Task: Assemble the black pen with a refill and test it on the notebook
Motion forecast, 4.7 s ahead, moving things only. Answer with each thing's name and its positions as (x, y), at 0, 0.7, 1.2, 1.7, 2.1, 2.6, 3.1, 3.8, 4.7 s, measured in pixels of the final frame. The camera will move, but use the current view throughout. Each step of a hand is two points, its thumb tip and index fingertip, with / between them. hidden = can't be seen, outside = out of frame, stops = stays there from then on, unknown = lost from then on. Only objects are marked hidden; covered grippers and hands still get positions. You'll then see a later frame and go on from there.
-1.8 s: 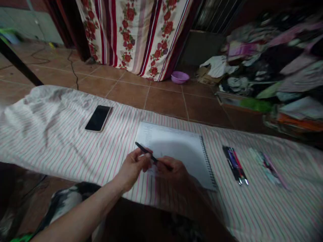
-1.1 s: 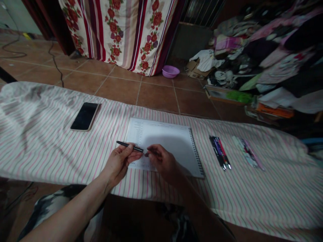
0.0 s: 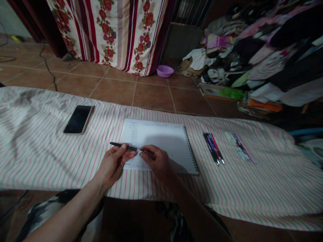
left hand: (127, 146)/(129, 147) (128, 145)/(129, 147) (128, 147)/(129, 149) (132, 146)/(131, 152) (133, 147)/(133, 152) (133, 146)/(133, 152) (132, 145)/(132, 151) (125, 145)/(126, 147) (129, 143)/(130, 147)

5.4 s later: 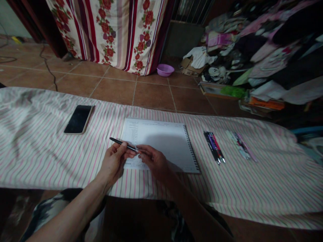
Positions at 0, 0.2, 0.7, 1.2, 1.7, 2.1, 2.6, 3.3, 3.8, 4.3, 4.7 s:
left hand: (130, 143)/(129, 147) (130, 142)/(129, 146) (130, 142)/(128, 146) (134, 146)/(128, 143) stops
right hand: (140, 155)/(136, 148) (139, 156)/(137, 150) (140, 154)/(138, 150) (141, 153)/(139, 149) (140, 154)/(139, 148) (140, 153)/(140, 147) (141, 152)/(139, 150) (139, 148)/(134, 150) stops

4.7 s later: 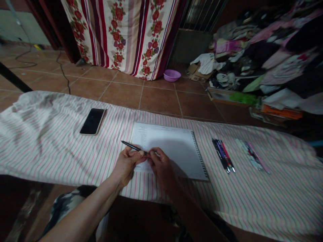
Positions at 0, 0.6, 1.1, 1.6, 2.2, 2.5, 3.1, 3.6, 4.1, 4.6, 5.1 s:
black pen: (134, 147) (132, 148) (131, 146) (134, 148) (136, 150) (137, 151) (162, 153) (160, 153) (163, 154) (164, 156) (162, 179)
dark pen end section: (155, 154) (155, 154) (151, 151) (152, 154) (154, 158) (154, 158) (184, 165) (177, 164) (178, 163) (185, 169) hidden
left hand: (145, 152)/(139, 148) (143, 151)/(139, 148) (141, 150)/(137, 147) (143, 150)/(140, 150) (145, 152)/(143, 153) (147, 153)/(146, 154) (153, 169)/(151, 176) (152, 173)/(156, 173) (153, 172)/(155, 173) (153, 168)/(154, 165) (168, 227)/(178, 217)
right hand: (148, 150)/(149, 154) (148, 148)/(148, 152) (146, 151)/(145, 149) (144, 153)/(143, 150) (144, 157)/(141, 150) (145, 158)/(142, 152) (173, 161)/(169, 156) (170, 160)/(165, 159) (172, 159)/(168, 158) (177, 165)/(175, 162) unknown

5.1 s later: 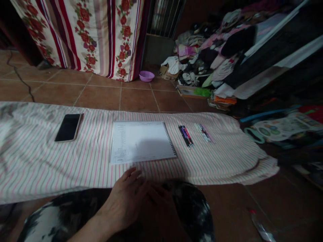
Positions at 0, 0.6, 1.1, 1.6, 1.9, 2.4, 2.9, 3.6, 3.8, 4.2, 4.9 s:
black pen: (140, 163) (139, 195) (144, 186) (140, 179) (139, 192) (109, 194) (98, 172) (103, 184) (107, 192) (117, 190) (109, 183)
dark pen end section: hidden hidden hidden hidden (156, 211) (137, 209) (126, 175) (135, 190) (137, 195) (140, 181) (132, 182)
left hand: (146, 194)/(153, 186) (159, 225)/(157, 226) (161, 220)/(165, 212) (150, 219)/(163, 205) (138, 204)/(135, 190) (114, 196)/(116, 192) (104, 171)/(105, 169) (107, 181)/(108, 180) (108, 185)/(110, 187) (124, 186)/(125, 189) (120, 180)/(116, 180)

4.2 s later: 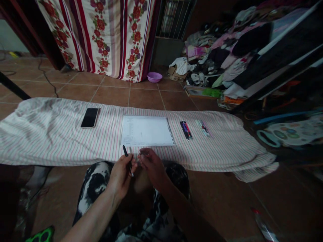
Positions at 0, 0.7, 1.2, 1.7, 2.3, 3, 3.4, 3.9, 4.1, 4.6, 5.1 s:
black pen: (127, 157) (121, 153) (116, 148) (112, 139) (115, 147) (113, 148) (112, 149) (110, 150) (108, 150) (107, 152) (107, 153)
dark pen end section: (143, 153) (137, 156) (137, 153) (138, 152) (133, 156) (134, 161) (133, 162) stops
left hand: (132, 156)/(133, 157) (129, 151)/(126, 153) (125, 147)/(123, 148) (120, 141)/(117, 140) (115, 145)/(116, 142) (117, 147)/(116, 145) (116, 147)/(114, 147) (114, 145)/(116, 147) (115, 148)/(115, 148) stops
right hand: (140, 155)/(141, 152) (135, 154)/(136, 153) (136, 151)/(137, 150) (137, 151)/(138, 150) (128, 155)/(128, 152) (129, 160)/(128, 156) (128, 162)/(128, 158) (130, 163)/(131, 158) stops

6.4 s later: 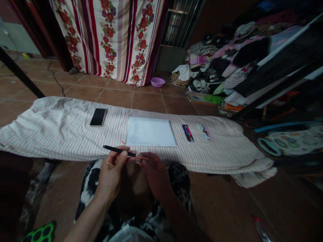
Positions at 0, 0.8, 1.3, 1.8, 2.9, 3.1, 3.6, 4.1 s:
black pen: (120, 151) (122, 153) (124, 156) (127, 158) hidden hidden hidden hidden
dark pen end section: (144, 157) (144, 160) (144, 164) (146, 162) hidden hidden hidden hidden
pale pink pen: hidden hidden hidden hidden hidden hidden (147, 141) (147, 129)
left hand: (129, 151)/(127, 148) (131, 153)/(131, 153) (132, 156)/(132, 157) (134, 156)/(134, 158) (145, 163)/(152, 156) (142, 157)/(153, 149) (145, 144)/(150, 140) (144, 131)/(146, 133)
right hand: (142, 160)/(143, 156) (143, 160)/(141, 158) (144, 160)/(141, 167) (145, 157)/(142, 165) (148, 158)/(146, 156) (148, 154)/(146, 152) (150, 139)/(148, 135) (148, 130)/(146, 127)

